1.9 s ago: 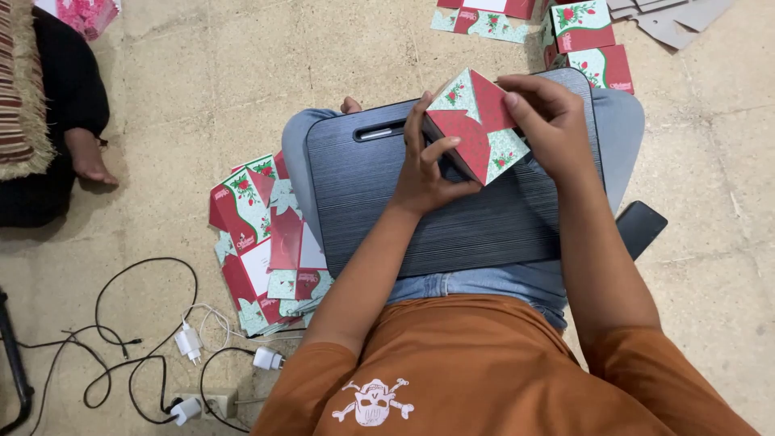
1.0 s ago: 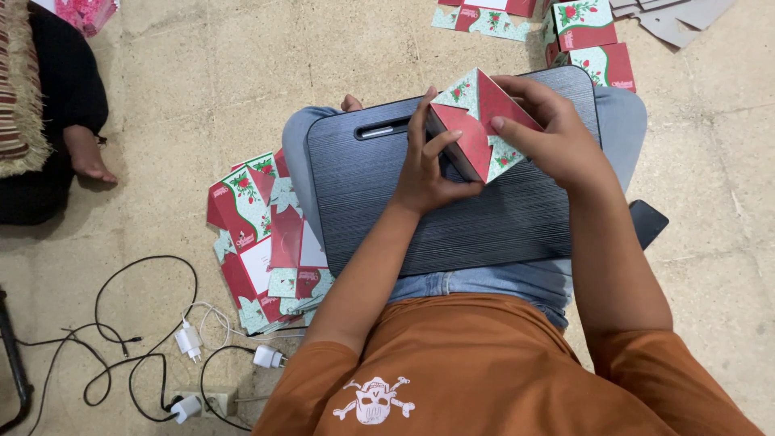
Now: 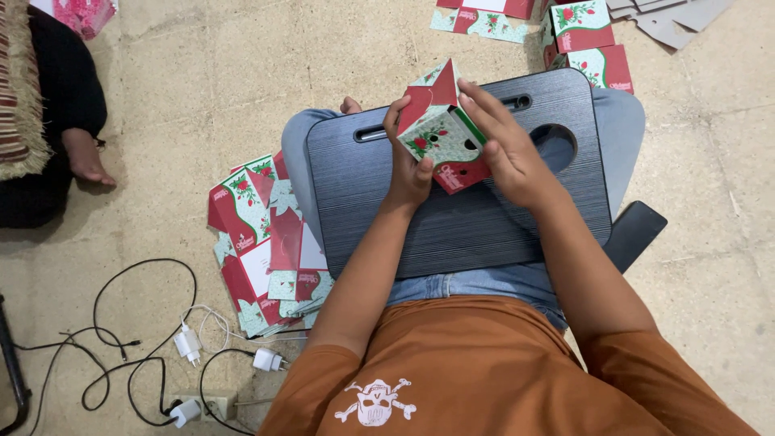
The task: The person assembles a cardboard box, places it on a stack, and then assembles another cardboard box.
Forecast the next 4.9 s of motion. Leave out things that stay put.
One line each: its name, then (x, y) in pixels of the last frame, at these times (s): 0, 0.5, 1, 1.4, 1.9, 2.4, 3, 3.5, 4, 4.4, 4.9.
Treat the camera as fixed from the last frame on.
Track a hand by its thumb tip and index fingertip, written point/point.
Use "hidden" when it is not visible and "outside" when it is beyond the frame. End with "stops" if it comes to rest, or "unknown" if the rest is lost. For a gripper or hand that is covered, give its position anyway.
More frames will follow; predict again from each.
red and mint floral cardboard box: (442, 127) (441, 127) (450, 114) (442, 110) (443, 114) (445, 108) (755, 42) (733, 52) outside outside outside
left hand: (432, 161)/(405, 100) (434, 157)/(414, 99) (424, 128)/(416, 75) (434, 132)/(393, 100) (413, 125)/(385, 98) (422, 126)/(397, 103) (476, 128)/(468, 102) (485, 118)/(488, 113) (485, 107)/(489, 106) (483, 106)/(486, 105) (478, 111)/(481, 112)
right hand: (492, 147)/(458, 97) (466, 183)/(450, 90) (457, 199)/(482, 131) (447, 177)/(464, 134) (450, 189)/(485, 106) (469, 154)/(525, 72) outside (733, 42)/(762, 48) outside/(660, 5) outside outside

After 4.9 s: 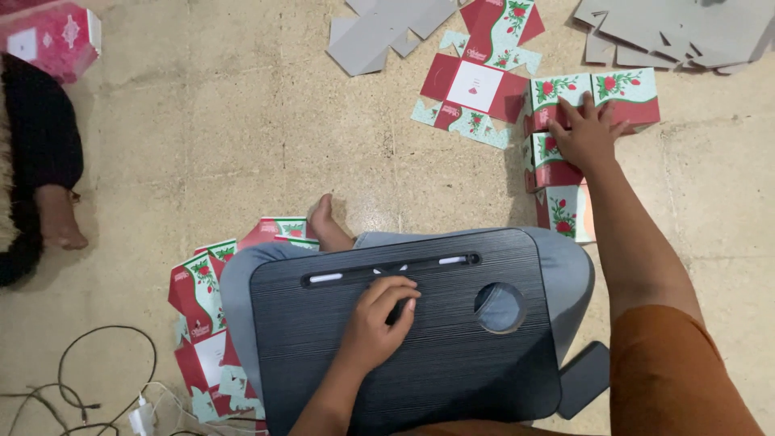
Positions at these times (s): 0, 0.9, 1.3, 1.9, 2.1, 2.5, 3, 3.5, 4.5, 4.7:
flat red and mint cardboard box blank: (232, 351) (232, 351) (232, 351) (232, 351) (232, 351) (232, 351) (232, 351) (239, 352) (249, 344) (252, 345)
black lap desk: (404, 334) (404, 334) (404, 334) (403, 350) (405, 330) (403, 325) (400, 330) (403, 331) (400, 335) (395, 337)
left hand: (412, 302)/(419, 296) (403, 341)/(410, 336) (409, 377)/(417, 371) (316, 379)/(314, 342) (227, 336)/(204, 320) (214, 361)/(175, 384) (184, 372)/(170, 381) (229, 371)/(195, 365) (209, 354)/(210, 348) (215, 359)/(212, 357)
right hand: (549, 119)/(559, 98) (564, 212)/(571, 193) (572, 226)/(584, 200) (470, 269)/(484, 270) (467, 264)/(482, 264) (460, 257)/(475, 260) stops

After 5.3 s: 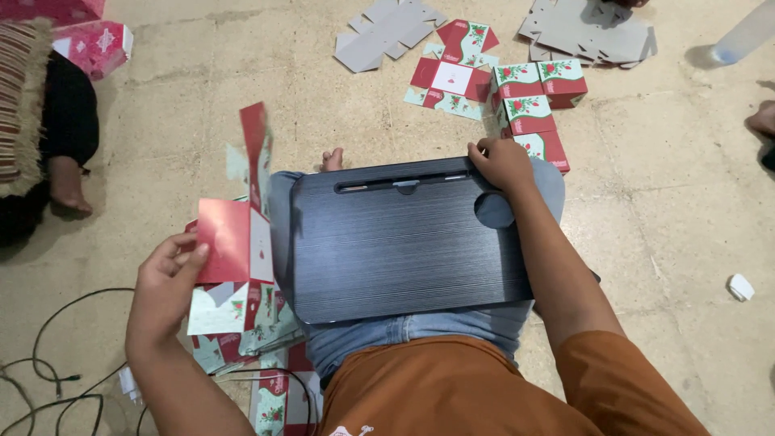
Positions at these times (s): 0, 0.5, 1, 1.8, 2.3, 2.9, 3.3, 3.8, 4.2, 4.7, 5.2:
flat red and mint cardboard box blank: (251, 246) (405, 232) (427, 237) (414, 221) stops
left hand: (205, 248)/(204, 236) (389, 242)/(394, 229) (431, 258)/(439, 228) (430, 203)/(426, 189) (427, 193)/(421, 161) (427, 196)/(435, 184) (425, 196)/(432, 183) (420, 193)/(428, 183) (420, 193)/(428, 183) (414, 201)/(421, 186) (417, 202)/(424, 185)
right hand: (470, 146)/(480, 162) (472, 154)/(478, 153) (484, 150)/(487, 153) (466, 147)/(467, 162) (449, 171)/(449, 181) (446, 195)/(448, 179) (438, 185)/(447, 176) (435, 174)/(444, 171) (431, 188)/(446, 177) (428, 180)/(443, 171) (435, 189)/(448, 165)

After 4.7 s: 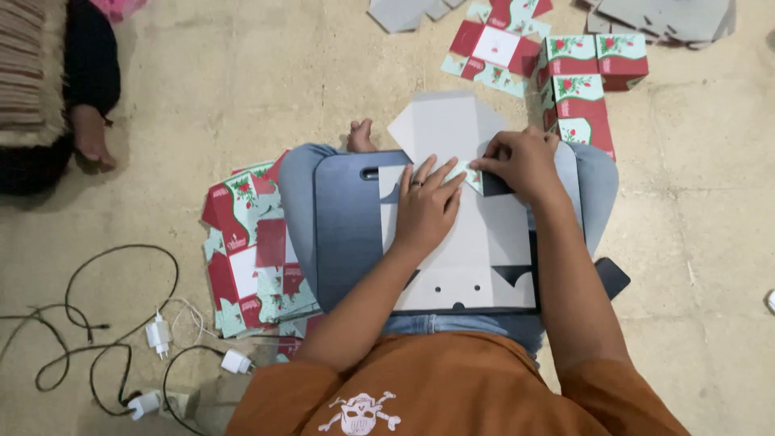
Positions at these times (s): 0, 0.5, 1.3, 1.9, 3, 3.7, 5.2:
flat red and mint cardboard box blank: (454, 212) (455, 211) (449, 207) (444, 207) (444, 206) (440, 202) (415, 178)
left hand: (457, 191)/(465, 175) (460, 193)/(470, 175) (451, 183)/(455, 168) (449, 172)/(457, 169) (461, 188)/(457, 169) (471, 198)/(451, 156) (472, 219)/(447, 147)
right hand: (472, 169)/(489, 161) (479, 180)/(497, 155) (472, 147)/(484, 146) (469, 212)/(488, 185) (471, 253)/(483, 172) (550, 197)/(546, 186) (478, 195)/(509, 193)

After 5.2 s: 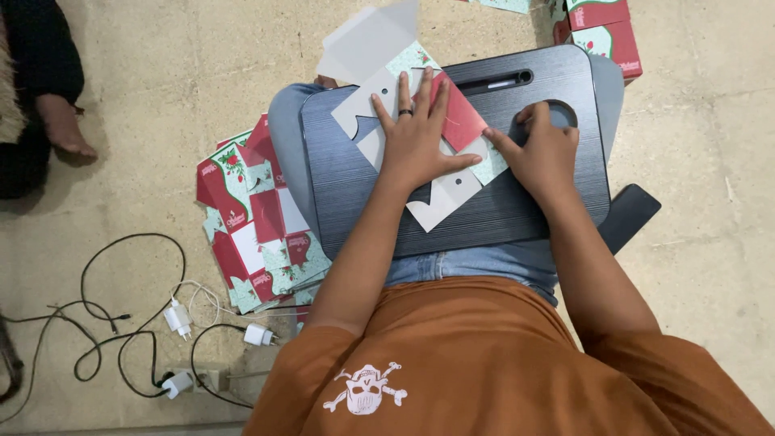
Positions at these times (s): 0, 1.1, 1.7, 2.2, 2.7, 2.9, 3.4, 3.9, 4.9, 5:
flat red and mint cardboard box blank: (412, 121) (405, 119) (400, 158) (423, 169) (420, 178) (417, 179) (417, 178) stops
left hand: (480, 160)/(444, 78) (488, 127)/(425, 76) (437, 152)/(413, 128) (441, 145)/(436, 146) (485, 140)/(493, 104) (480, 140)/(491, 115) (470, 141)/(491, 114) (469, 140)/(492, 114) (466, 124)/(477, 108) (466, 118)/(478, 107)
right hand: (485, 131)/(520, 124) (478, 196)/(490, 163) (496, 174)/(502, 178) (501, 110)/(525, 70) (498, 120)/(519, 77) (489, 128)/(527, 82) (511, 111)/(533, 75) (503, 129)/(521, 90) (500, 171)/(515, 157) (484, 161)/(501, 147)

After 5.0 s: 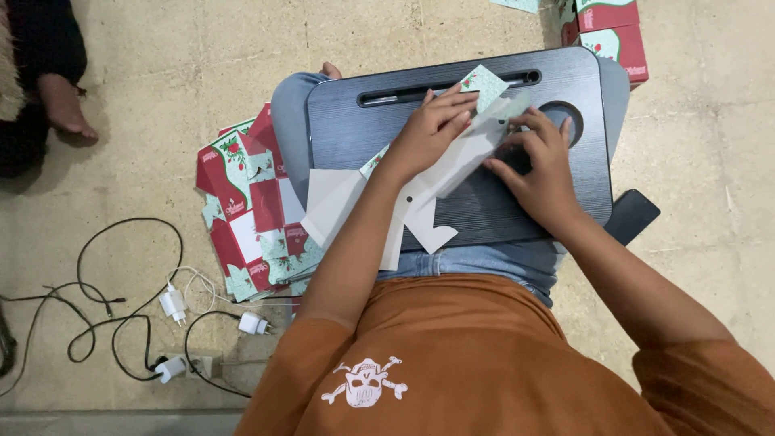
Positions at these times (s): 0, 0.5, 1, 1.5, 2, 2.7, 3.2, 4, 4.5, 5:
flat red and mint cardboard box blank: (419, 167) (415, 164) (419, 155) (420, 157) (420, 157) (421, 157) (420, 156) (441, 147) (451, 138) (469, 126)
left hand: (470, 115)/(483, 104) (452, 149)/(462, 126) (450, 126)/(470, 106) (451, 130)/(470, 110) (450, 126)/(470, 112) (454, 126)/(471, 113) (445, 125)/(465, 114) (447, 139)/(454, 110) (457, 137)/(471, 114) (461, 132)/(469, 112)
right hand: (485, 159)/(504, 145) (466, 147)/(479, 135) (438, 178)/(474, 112) (458, 138)/(495, 93) (446, 168)/(478, 85) (471, 130)/(481, 106) (442, 174)/(469, 103) (505, 99)/(560, 38) (511, 181)/(521, 134) (470, 164)/(509, 108)

